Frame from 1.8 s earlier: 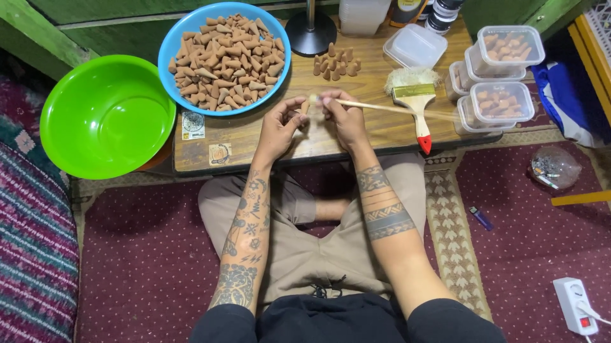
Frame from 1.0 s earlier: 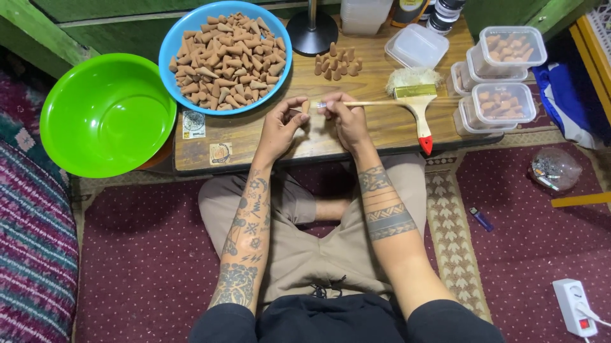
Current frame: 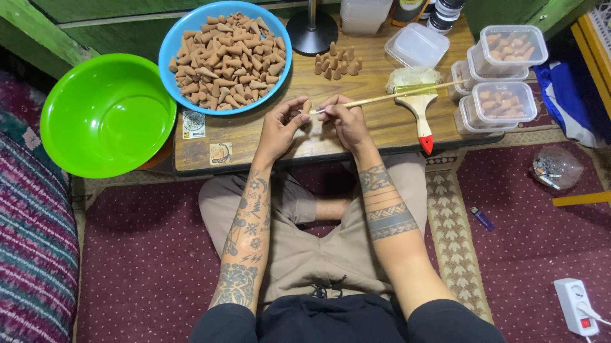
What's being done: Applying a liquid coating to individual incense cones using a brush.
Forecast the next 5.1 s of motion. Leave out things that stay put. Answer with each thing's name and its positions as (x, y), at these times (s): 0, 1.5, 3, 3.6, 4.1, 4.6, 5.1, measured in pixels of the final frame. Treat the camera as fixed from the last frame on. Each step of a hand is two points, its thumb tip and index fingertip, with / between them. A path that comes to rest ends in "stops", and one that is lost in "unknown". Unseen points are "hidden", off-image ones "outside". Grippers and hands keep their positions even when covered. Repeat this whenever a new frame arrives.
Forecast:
thin long-handled wooden paintbrush: (390, 96) (387, 94) (388, 116) (389, 103) (388, 99) stops
right hand: (326, 106)/(321, 103) (322, 103)/(318, 101) (326, 96)/(319, 88) (325, 100)/(319, 97) (324, 105)/(318, 101) stops

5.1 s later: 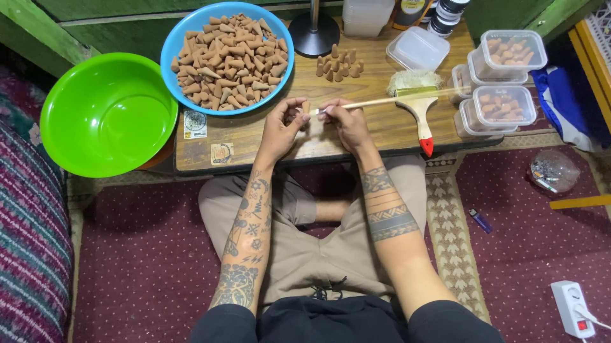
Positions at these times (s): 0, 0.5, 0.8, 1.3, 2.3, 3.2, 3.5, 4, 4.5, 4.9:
thin long-handled wooden paintbrush: (390, 100) (390, 104) (392, 119) (392, 118) (391, 123) (391, 115) (391, 123) (391, 121) (383, 135) (383, 139)
left hand: (310, 115)/(305, 97) (309, 116)/(307, 98) (311, 116)/(308, 99) (311, 118)/(302, 100) (314, 119)/(309, 101) (313, 117)/(308, 96) (311, 117)/(309, 97) (312, 116)/(309, 95) (311, 119)/(305, 100) (318, 126)/(304, 115)
right hand: (326, 107)/(320, 103) (323, 108)/(318, 102) (327, 100)/(321, 94) (326, 104)/(319, 97) (327, 103)/(320, 95) (326, 107)/(320, 99) (327, 103)/(320, 94) (329, 105)/(322, 94) (344, 88)/(329, 85) (320, 112)/(320, 108)

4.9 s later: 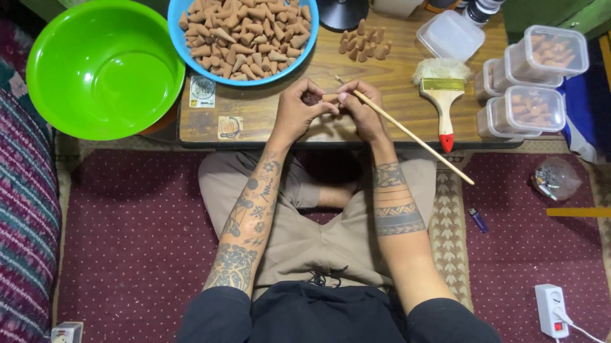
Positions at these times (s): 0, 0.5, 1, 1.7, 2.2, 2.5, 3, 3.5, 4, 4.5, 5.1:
thin long-handled wooden paintbrush: (404, 130) (398, 130) (362, 90) (318, 99) (304, 83) (406, 71) (426, 105) (424, 117) (430, 114) (420, 103) (420, 98)
brown incense cone: hidden hidden hidden hidden hidden (309, 54) (338, 89) (334, 88) (334, 78) stops
left hand: (338, 109)/(324, 94) (308, 80)/(304, 65) (309, 82)/(315, 74) (233, 84)/(250, 76) (236, 82)/(253, 74) (298, 77)/(276, 60) (337, 95)/(337, 82) (337, 98)/(334, 79) (337, 89)/(333, 67) (334, 89)/(337, 70) (334, 89)/(335, 73)
right hand: (341, 94)/(341, 89) (337, 88)/(339, 89) (342, 48)/(343, 47) (294, 54)/(293, 47) (298, 50)/(298, 52) (311, 47)/(306, 47) (341, 83)/(335, 86) (364, 91)/(355, 84) (362, 85)/(362, 80) (369, 88)/(365, 88) (365, 86)/(357, 89)

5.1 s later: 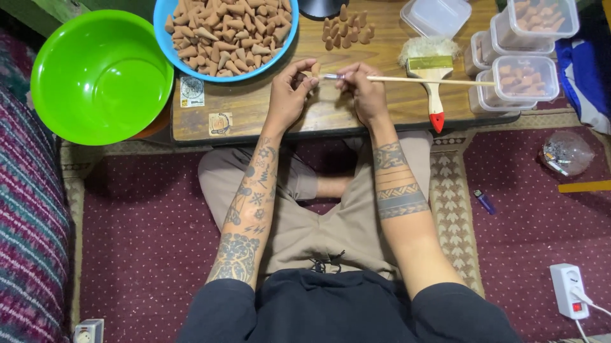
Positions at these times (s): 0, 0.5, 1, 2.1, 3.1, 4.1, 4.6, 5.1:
right hand: (348, 73)/(340, 76) (350, 75)/(340, 74) (352, 75)/(345, 74) (349, 73)/(342, 70) (349, 78)/(343, 73) (353, 71)/(346, 70) (347, 70)/(341, 65) (352, 66)/(346, 63)

